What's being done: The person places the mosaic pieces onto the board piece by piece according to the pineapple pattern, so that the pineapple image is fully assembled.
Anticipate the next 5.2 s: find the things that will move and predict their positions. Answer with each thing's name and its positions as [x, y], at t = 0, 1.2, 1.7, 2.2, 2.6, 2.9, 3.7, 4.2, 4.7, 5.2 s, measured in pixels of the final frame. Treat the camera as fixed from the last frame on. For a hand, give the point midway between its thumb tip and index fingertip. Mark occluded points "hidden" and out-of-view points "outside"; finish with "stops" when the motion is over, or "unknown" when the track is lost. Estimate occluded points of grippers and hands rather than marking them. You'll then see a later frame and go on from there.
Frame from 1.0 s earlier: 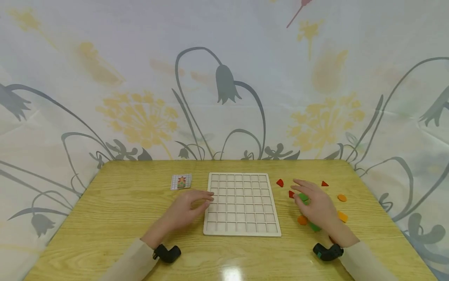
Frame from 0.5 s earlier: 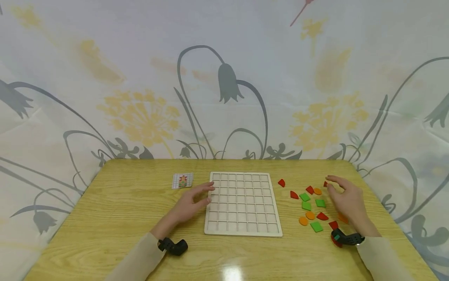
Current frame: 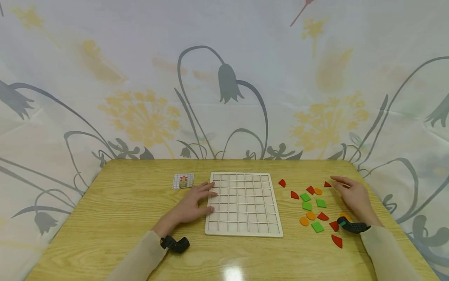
red triangle mosaic piece: [327, 184] [327, 185] [327, 185] [323, 185] [323, 182] [320, 179] [264, 179] [240, 179] [240, 183] [241, 184]
right hand: [332, 179] [327, 182] [325, 183] [323, 182] [322, 184] [319, 180] [263, 178] [243, 178] [241, 180] [240, 182]

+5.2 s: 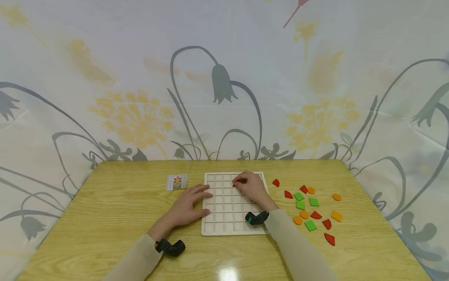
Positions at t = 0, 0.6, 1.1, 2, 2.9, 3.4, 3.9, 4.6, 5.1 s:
orange square mosaic piece: [337, 215] [337, 215] [337, 215] [337, 215] [337, 215] [322, 198] [272, 186] [238, 187] [237, 190]
right hand: [235, 182] [237, 179] [259, 174] [336, 201] [332, 211] [318, 195] [272, 186] [240, 187] [240, 191]

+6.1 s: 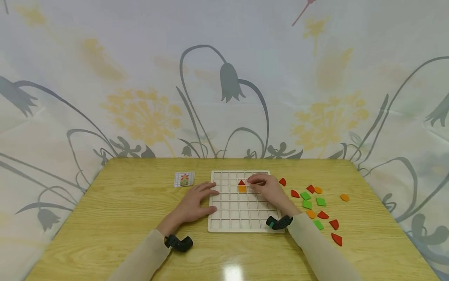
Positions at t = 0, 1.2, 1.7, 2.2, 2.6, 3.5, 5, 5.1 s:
red quarter-circle mosaic piece: [311, 189] [311, 189] [311, 188] [311, 187] [307, 181] [256, 184] [250, 188] [250, 188]
right hand: [250, 183] [319, 187] [310, 188] [310, 186] [305, 179] [259, 182] [252, 185] [255, 183]

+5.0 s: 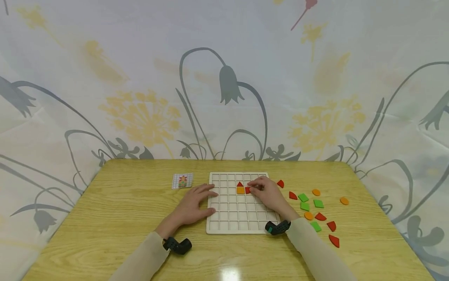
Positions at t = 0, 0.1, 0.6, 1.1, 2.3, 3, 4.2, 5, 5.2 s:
red quarter-circle mosaic piece: [281, 183] [281, 183] [281, 183] [280, 184] [278, 179] [253, 181] [233, 190] stops
right hand: [250, 187] [253, 184] [276, 176] [279, 180] [276, 180] [254, 181] [234, 188] [252, 178] [268, 178]

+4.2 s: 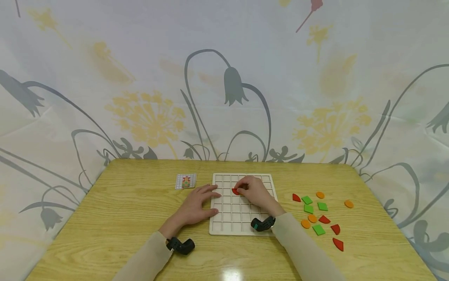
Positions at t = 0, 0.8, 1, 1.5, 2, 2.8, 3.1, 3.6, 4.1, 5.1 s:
orange round mosaic piece: [320, 195] [320, 195] [320, 195] [320, 194] [321, 194] [322, 192] [313, 191] [284, 194] [257, 199] [246, 199]
right hand: [237, 189] [255, 179] [271, 180] [300, 190] [319, 193] [321, 193] [313, 189] [284, 193] [257, 198] [248, 199]

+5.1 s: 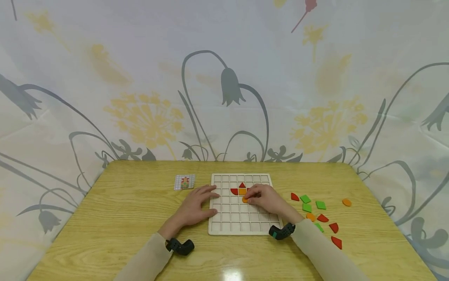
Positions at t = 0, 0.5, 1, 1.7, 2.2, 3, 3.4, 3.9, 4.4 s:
red quarter-circle mosaic piece: [295, 197] [295, 197] [295, 197] [295, 197] [294, 196] [292, 188] [271, 192] [253, 198] [251, 199]
right hand: [247, 199] [245, 199] [264, 186] [306, 193] [293, 194] [289, 189] [273, 191] [254, 197] [252, 198]

